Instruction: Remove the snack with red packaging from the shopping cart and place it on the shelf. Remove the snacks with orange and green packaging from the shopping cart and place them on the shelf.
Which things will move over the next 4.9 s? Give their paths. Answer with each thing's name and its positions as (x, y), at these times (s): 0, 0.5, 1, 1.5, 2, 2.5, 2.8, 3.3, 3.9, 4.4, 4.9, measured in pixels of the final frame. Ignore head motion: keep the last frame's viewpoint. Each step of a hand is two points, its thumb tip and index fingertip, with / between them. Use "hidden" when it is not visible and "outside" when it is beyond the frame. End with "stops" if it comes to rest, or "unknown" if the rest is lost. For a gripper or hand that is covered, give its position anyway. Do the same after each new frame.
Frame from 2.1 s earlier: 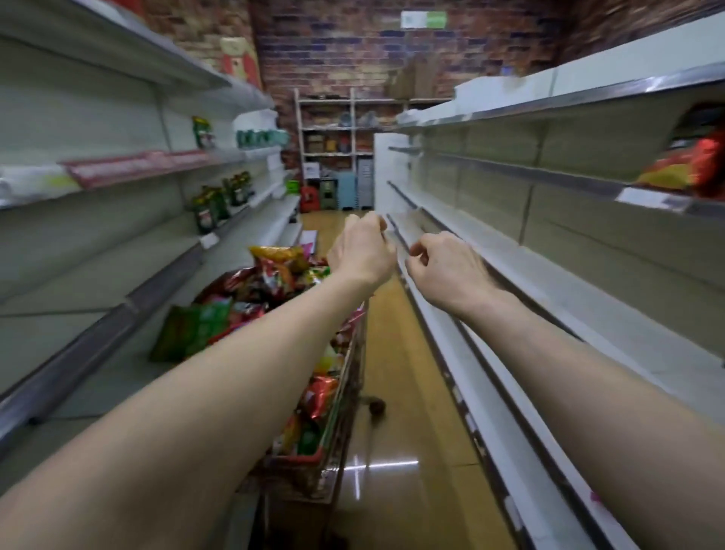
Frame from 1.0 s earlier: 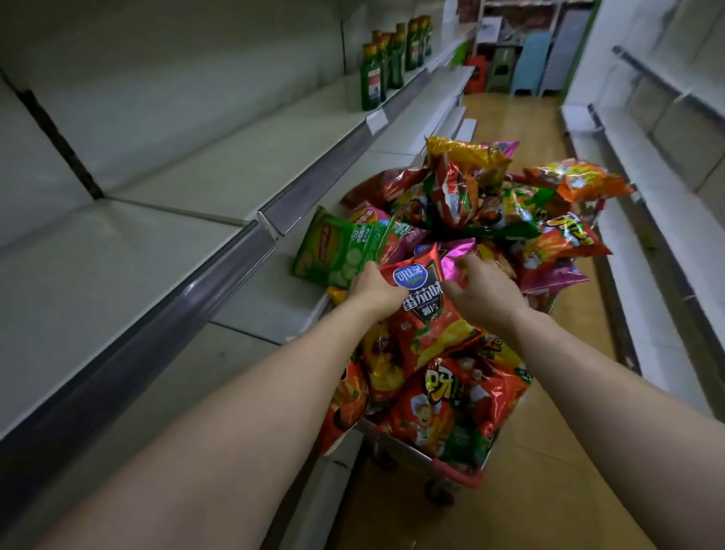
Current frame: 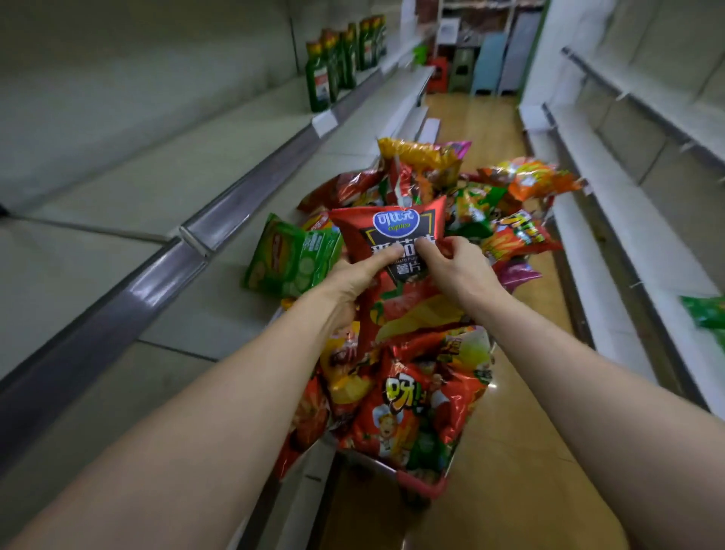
red tomato-flavor chip bag: (402, 274) (577, 246) hidden hidden hidden hidden hidden hidden hidden hidden hidden
left hand: (405, 250)/(390, 251) (575, 144)/(556, 193) unknown
right hand: (414, 232)/(427, 251) (627, 144)/(587, 206) unknown

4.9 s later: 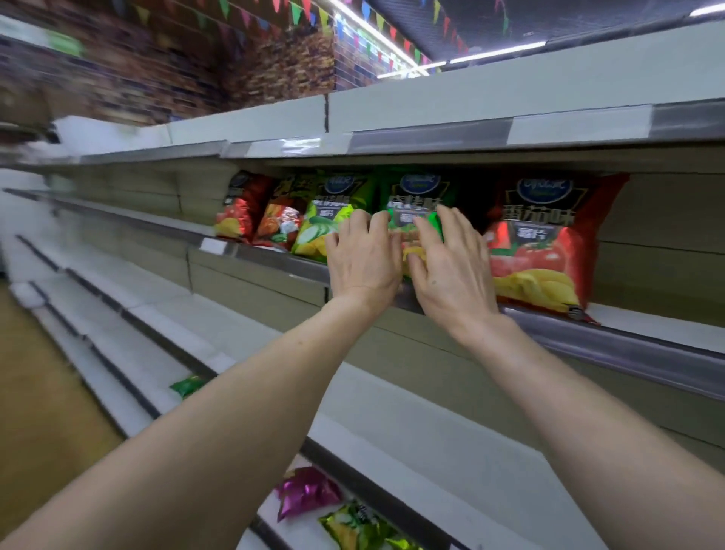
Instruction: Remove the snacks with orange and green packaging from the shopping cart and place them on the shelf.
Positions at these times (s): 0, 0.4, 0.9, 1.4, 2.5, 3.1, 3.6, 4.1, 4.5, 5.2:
left hand: (393, 230)/(382, 215) (169, 250)/(163, 237) outside unknown
right hand: (413, 253)/(420, 215) (199, 278)/(208, 235) outside unknown

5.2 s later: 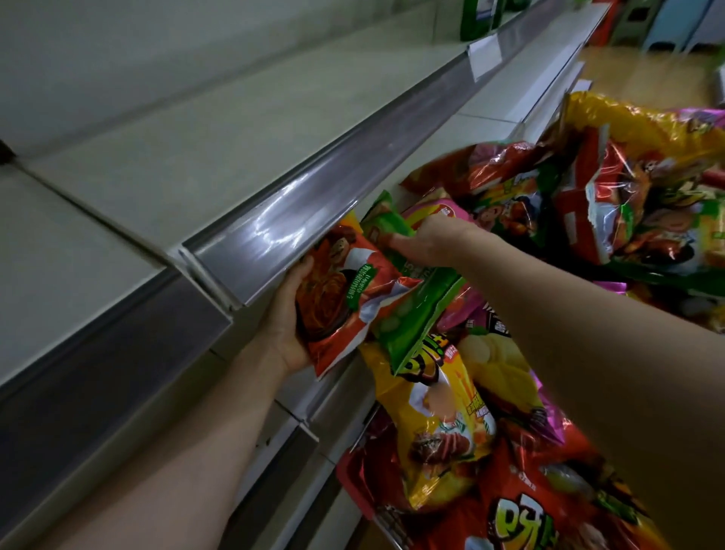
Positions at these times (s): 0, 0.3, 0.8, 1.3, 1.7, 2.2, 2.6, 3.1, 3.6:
orange and white potato snack bag: (346, 293) (351, 285) (505, 292) hidden hidden hidden hidden hidden hidden
green Lay's chip bag: (410, 289) (418, 286) (564, 278) outside hidden hidden hidden hidden hidden
left hand: (321, 258)/(353, 269) (326, 250)/(358, 258) (486, 245)/(509, 259) unknown
right hand: (380, 233)/(422, 252) (396, 237)/(427, 245) (589, 264)/(585, 265) unknown

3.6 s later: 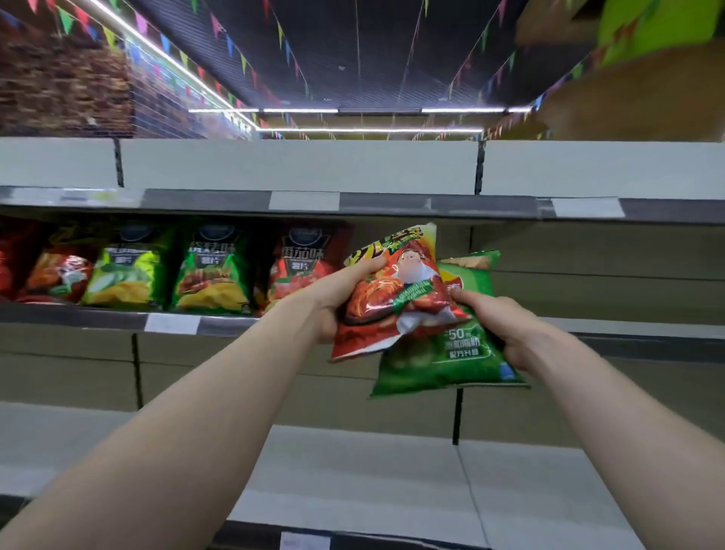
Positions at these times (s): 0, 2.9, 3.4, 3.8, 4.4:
orange and white potato snack bag: (393, 290) (381, 268) hidden hidden hidden
green Lay's chip bag: (450, 335) (448, 278) (397, 271) (391, 272) (390, 271)
left hand: (396, 266)/(397, 294) (368, 232)/(363, 237) (369, 238)/(356, 246) (361, 242)/(351, 248) (373, 249)/(344, 242)
right hand: (442, 291)/(447, 309) (450, 249)/(449, 262) (398, 256)/(400, 260) (392, 258)/(405, 259) (398, 254)/(409, 260)

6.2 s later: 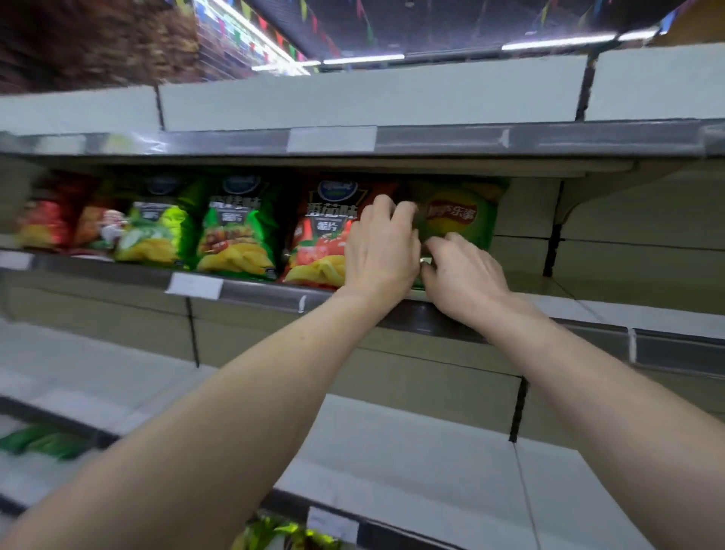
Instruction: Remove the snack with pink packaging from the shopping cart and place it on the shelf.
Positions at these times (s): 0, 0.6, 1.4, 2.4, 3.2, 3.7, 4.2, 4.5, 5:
left hand: (413, 226)/(407, 208) outside unknown
right hand: (422, 253)/(424, 252) outside/(3, 370) unknown

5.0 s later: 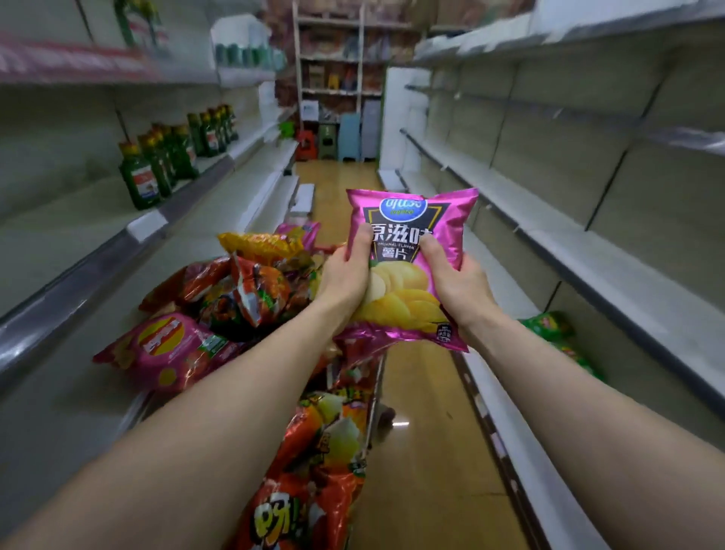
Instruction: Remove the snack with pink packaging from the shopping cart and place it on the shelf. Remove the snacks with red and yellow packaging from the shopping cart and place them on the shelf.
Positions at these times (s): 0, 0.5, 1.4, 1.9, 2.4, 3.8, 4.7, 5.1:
shiny pink original-flavor chip bag: (404, 272) outside hidden hidden hidden hidden hidden hidden
left hand: (366, 219)/(372, 246) (712, 119)/(677, 180) unknown
right hand: (421, 235)/(417, 252) outside unknown

